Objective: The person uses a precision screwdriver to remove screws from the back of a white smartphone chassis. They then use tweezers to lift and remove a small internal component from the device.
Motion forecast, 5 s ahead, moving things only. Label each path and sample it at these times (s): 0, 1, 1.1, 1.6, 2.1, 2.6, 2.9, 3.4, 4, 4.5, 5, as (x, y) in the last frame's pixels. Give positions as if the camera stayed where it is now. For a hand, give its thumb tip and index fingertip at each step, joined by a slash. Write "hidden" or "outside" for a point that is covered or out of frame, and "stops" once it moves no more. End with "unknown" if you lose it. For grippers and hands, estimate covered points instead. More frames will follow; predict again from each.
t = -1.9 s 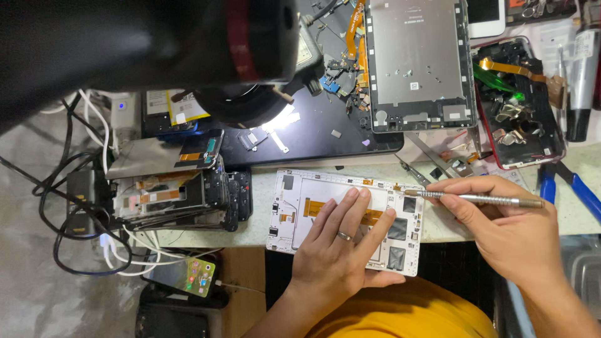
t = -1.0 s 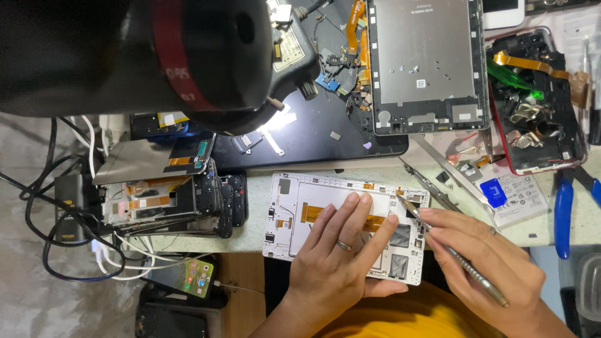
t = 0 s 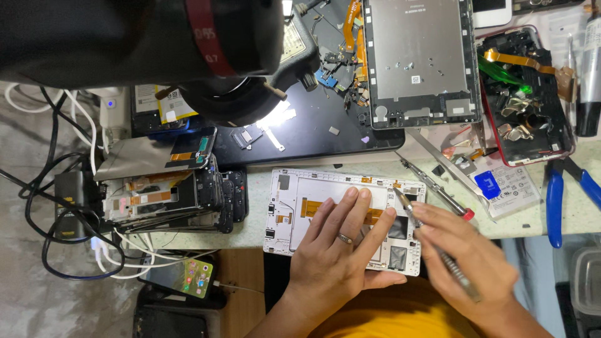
white tablet chassis: (344, 222) (343, 223) (344, 222) (345, 224) (344, 225) (345, 219) (349, 220) (351, 216) (355, 217) stops
silver precision knife: (437, 245) (461, 233) (466, 229) (424, 247) (428, 240) (467, 220) (482, 201) (478, 204) (489, 195) (482, 207) (449, 222)
left hand: (404, 277)/(389, 210) (405, 277)/(390, 212) (405, 278)/(390, 211) (406, 277)/(390, 214) (404, 279)/(390, 215) (403, 273)/(392, 210) (411, 276)/(397, 209) (409, 275)/(399, 206) (410, 271)/(404, 208) stops
right hand: (425, 235)/(429, 223) (440, 223)/(442, 216) (440, 220)/(441, 209) (413, 239)/(415, 231) (424, 243)/(421, 229) (444, 214)/(449, 206) (458, 197)/(463, 191) (450, 203)/(450, 192) (461, 196)/(451, 187) (461, 205)/(454, 192) (452, 235)/(449, 217)

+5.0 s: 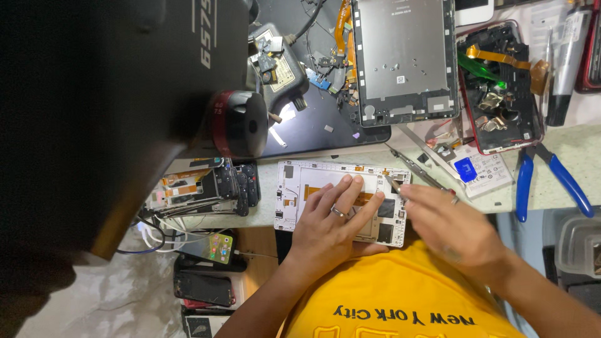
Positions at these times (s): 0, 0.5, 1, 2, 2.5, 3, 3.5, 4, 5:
silver precision knife: (413, 208) (440, 204) (425, 216) (433, 212) (457, 199) (461, 193) (421, 223) (412, 224) (378, 220)
left hand: (386, 246)/(379, 195) (388, 249)/(379, 195) (386, 246)/(377, 193) (391, 247)/(380, 200) (382, 233)/(387, 208) (373, 228)/(385, 210) (382, 238)/(383, 208) (384, 244)/(382, 207) (384, 250)/(364, 207)
right hand: (415, 219)/(412, 205) (421, 203)/(422, 193) (413, 213)/(411, 200) (418, 207)/(420, 198) (443, 192)/(439, 191) (450, 193)/(451, 186) (402, 214)/(407, 204) (396, 216)/(396, 203) (380, 229)/(374, 209)

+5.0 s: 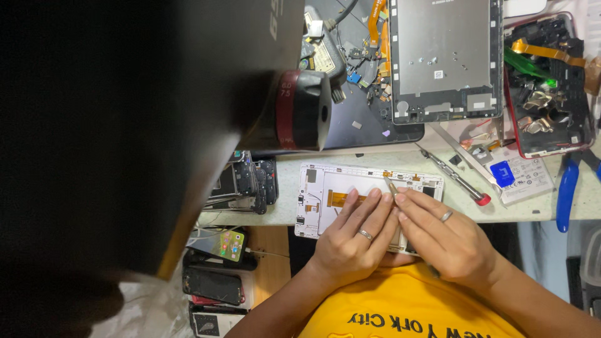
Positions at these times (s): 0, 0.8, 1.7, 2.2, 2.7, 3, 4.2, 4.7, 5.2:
white tablet chassis: (368, 209) (372, 208) (379, 207) (382, 207) (381, 207) (380, 205) (382, 208) (383, 210) (385, 216)
silver precision knife: (409, 222) (417, 226) (428, 217) (415, 207) (416, 216) (425, 224) (423, 223) (425, 224) (436, 233)
left hand: (412, 253)/(393, 207) (411, 246)/(387, 215) (387, 176)/(387, 160) (377, 180)/(386, 177) (380, 184)/(391, 172) (379, 183)/(391, 169) (380, 175)/(387, 165) (389, 173)/(393, 165) (391, 187)/(396, 179)
right hand: (411, 231)/(407, 210) (405, 214)/(414, 207) (416, 216)/(422, 202) (418, 228)/(418, 216) (427, 238)/(413, 213) (417, 231)/(416, 207) (416, 220)/(415, 205) (414, 224)/(415, 209) (426, 230)/(427, 214)

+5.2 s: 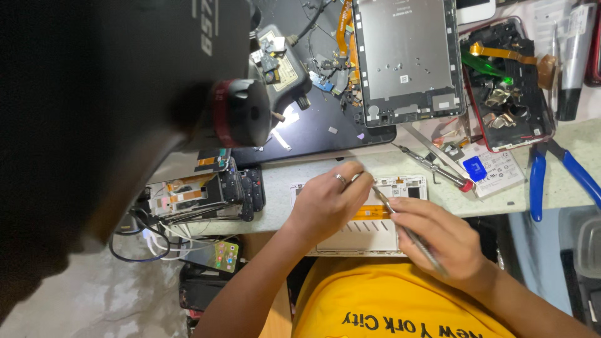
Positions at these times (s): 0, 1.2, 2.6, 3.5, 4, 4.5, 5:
white tablet chassis: (360, 217) (359, 230) stops
silver precision knife: (408, 230) (481, 197) (494, 208) (492, 209) (494, 209) (482, 197) (492, 209)
left hand: (365, 189)/(367, 181) (389, 220)/(362, 211) (380, 217)/(367, 205) (382, 220)/(370, 208) (383, 221)/(369, 214) stops
right hand: (400, 228)/(398, 212) (453, 199)/(452, 191) (453, 211)/(461, 200) (458, 215)/(461, 204) (457, 218)/(455, 210) (455, 210)/(449, 204) (456, 220)/(453, 211)

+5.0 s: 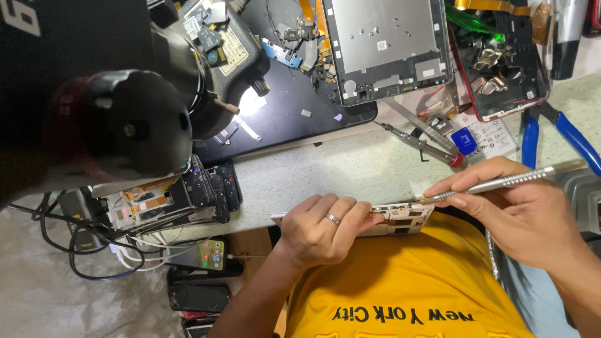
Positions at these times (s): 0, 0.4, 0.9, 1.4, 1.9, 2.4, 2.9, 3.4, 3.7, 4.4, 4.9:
silver precision knife: (498, 184) (479, 170) (500, 190) (486, 176) (492, 182) (500, 191) (487, 188) (481, 190) (480, 188) (477, 187) (482, 194)
right hand: (457, 199)/(454, 189) (454, 183)/(447, 177) (464, 202)/(461, 190) (459, 190)/(451, 184) (460, 192)/(455, 186) (455, 201)/(455, 193) (453, 197)/(452, 188) (454, 200)/(451, 190) (450, 197)/(447, 191) (450, 195)/(449, 191) (445, 203)/(445, 197)

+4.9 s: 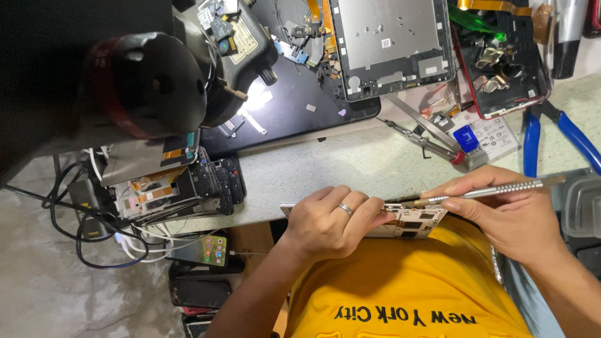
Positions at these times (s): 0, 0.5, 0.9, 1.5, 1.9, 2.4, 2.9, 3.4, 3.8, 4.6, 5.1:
silver precision knife: (486, 192) (509, 182) (494, 185) (499, 188) (491, 187) (490, 186) (500, 192) (486, 184) (474, 175) stops
right hand: (450, 200)/(450, 194) (471, 192)/(470, 185) (458, 195)/(455, 189) (454, 196)/(454, 193) (458, 200)/(457, 192) (458, 199)/(456, 190) (455, 199)/(453, 195) (457, 194)/(452, 188) (456, 187)/(446, 180) (449, 187)/(443, 185) (447, 192)/(441, 183)

